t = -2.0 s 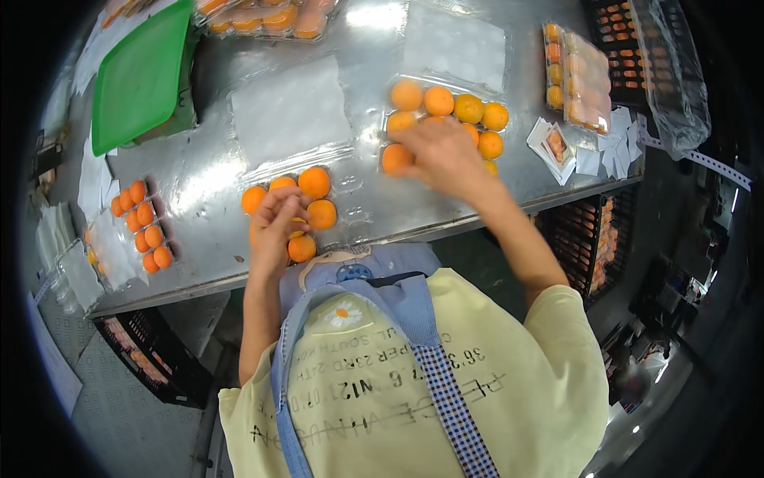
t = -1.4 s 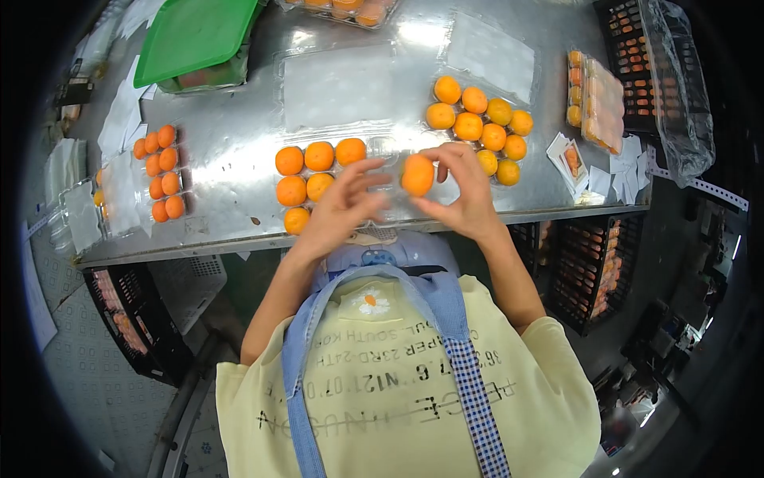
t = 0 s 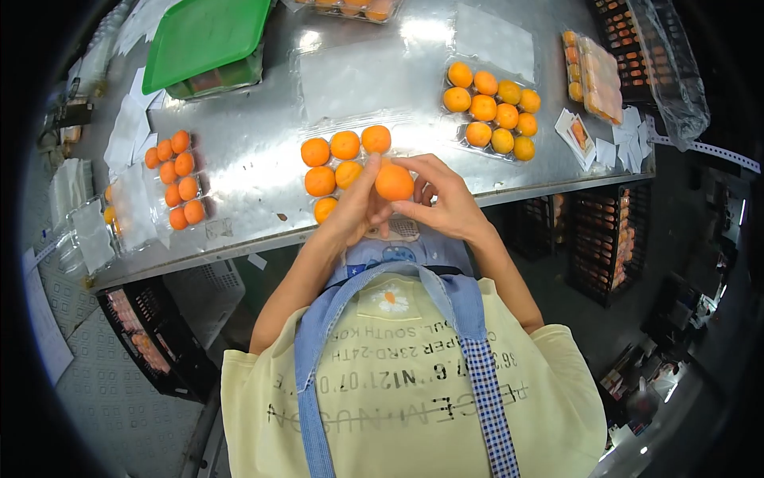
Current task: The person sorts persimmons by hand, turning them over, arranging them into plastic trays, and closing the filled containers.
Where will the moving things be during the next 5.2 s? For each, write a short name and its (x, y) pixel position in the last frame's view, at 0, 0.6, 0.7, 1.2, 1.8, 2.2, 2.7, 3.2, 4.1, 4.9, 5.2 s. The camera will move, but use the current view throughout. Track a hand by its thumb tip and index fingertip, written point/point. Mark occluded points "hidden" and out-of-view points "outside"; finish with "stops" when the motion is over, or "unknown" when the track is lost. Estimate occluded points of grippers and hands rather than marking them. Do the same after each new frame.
orange persimmon: (394, 182) (354, 196) (413, 157) hidden hidden hidden hidden hidden hidden hidden hidden
orange persimmon: (485, 82) (485, 82) (485, 82) (485, 82) (485, 82) (486, 82) (444, 148) (423, 148) (414, 159) stops
left hand: (371, 152)/(404, 180) (310, 172)/(352, 203) (295, 167)/(340, 190) (298, 166)/(317, 169) (345, 163)/(354, 162) (349, 165)/(357, 164) (437, 143)/(441, 129) (408, 170)/(390, 124) (311, 195)/(313, 189) stops
right hand: (399, 207)/(398, 163) (358, 212)/(360, 178) (424, 160)/(421, 142) (554, 63)/(556, 45) (486, 96)/(494, 73) (489, 88)/(493, 69) (463, 166)/(449, 114) (430, 162)/(424, 129) (424, 169)/(412, 144) (519, 123)/(522, 106) (508, 119)/(516, 104)

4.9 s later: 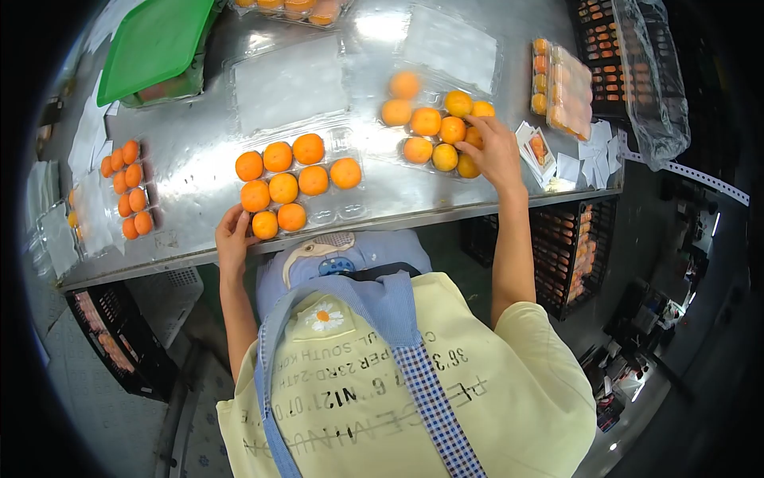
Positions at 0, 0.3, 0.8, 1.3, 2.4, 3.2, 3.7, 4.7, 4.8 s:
orange persimmon: (452, 129) (454, 130) (446, 134) (345, 185) (319, 212) stops
orange persimmon: (405, 85) (405, 85) (405, 85) (405, 85) (405, 85) (405, 85) (405, 85) (375, 127) (373, 128)
left hand: (245, 211)/(248, 204) (245, 211)/(248, 206) (239, 209)/(227, 193) (346, 218)/(332, 164) (247, 223)/(236, 207) (249, 218)/(243, 204) stops
right hand: (464, 140)/(469, 122) (452, 135)/(462, 119) (447, 145)/(456, 127) (360, 201)/(355, 161) (316, 230)/(316, 204) (441, 142)/(459, 127) (418, 121)/(430, 101) (368, 146)/(378, 106) (368, 146)/(379, 109)

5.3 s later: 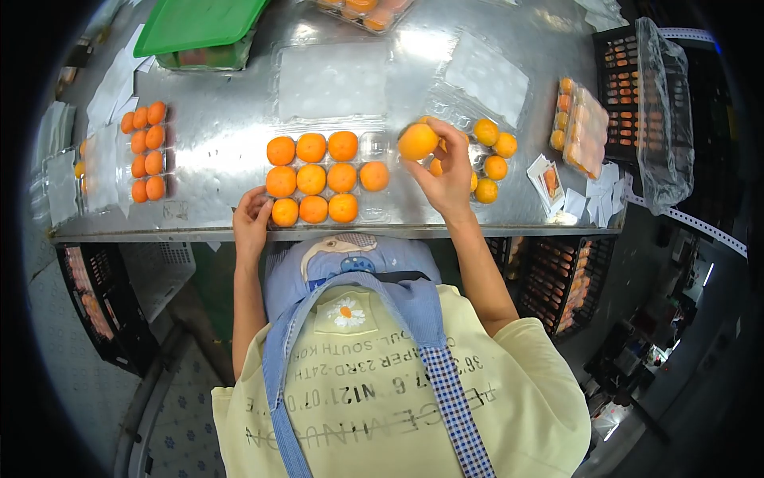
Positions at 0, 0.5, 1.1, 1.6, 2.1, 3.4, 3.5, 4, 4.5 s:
orange persimmon: (418, 141) (374, 143) stops
orange persimmon: (438, 167) (438, 167) (438, 167) (438, 167) (438, 167) (444, 168) (462, 168) (429, 180) (413, 190)
right hand: (403, 159)/(431, 126) (374, 157)/(380, 128) (453, 146)/(466, 125) (457, 154)/(470, 132) (464, 155)/(470, 140) (446, 177)/(457, 157) (463, 175)/(463, 154) (435, 194)/(427, 161) (413, 205)/(411, 171)

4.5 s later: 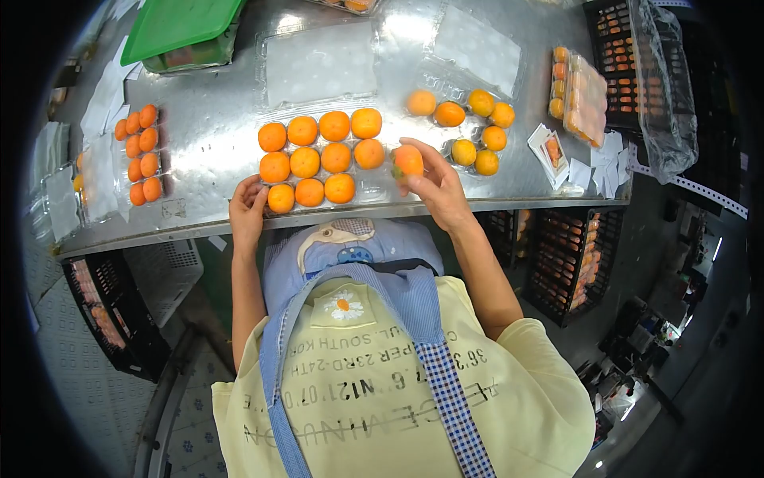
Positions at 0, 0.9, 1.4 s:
orange persimmon: (407, 161) (369, 186) (358, 190)
right hand: (408, 176)/(403, 143) (371, 204)/(366, 173) (372, 101)/(387, 73)

